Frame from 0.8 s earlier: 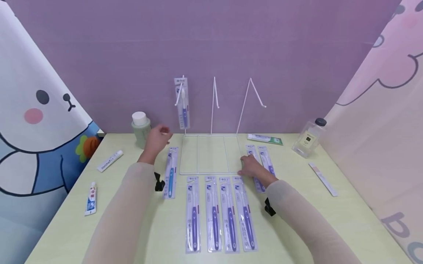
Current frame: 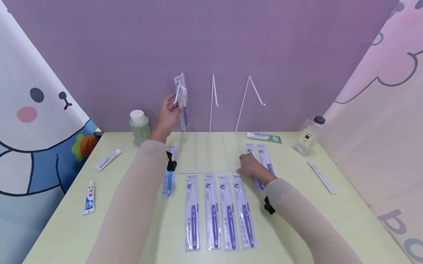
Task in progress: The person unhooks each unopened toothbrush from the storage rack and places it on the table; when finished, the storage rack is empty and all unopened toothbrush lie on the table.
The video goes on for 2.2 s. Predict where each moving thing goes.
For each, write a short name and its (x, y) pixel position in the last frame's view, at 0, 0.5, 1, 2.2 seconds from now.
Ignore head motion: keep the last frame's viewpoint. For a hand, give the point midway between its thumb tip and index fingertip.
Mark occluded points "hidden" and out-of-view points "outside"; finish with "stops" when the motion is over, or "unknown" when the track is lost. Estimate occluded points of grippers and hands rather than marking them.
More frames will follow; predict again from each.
packaged purple toothbrush: (182, 102) (185, 106) (191, 109) (158, 162)
left hand: (176, 101) (179, 103) (185, 104) (153, 148)

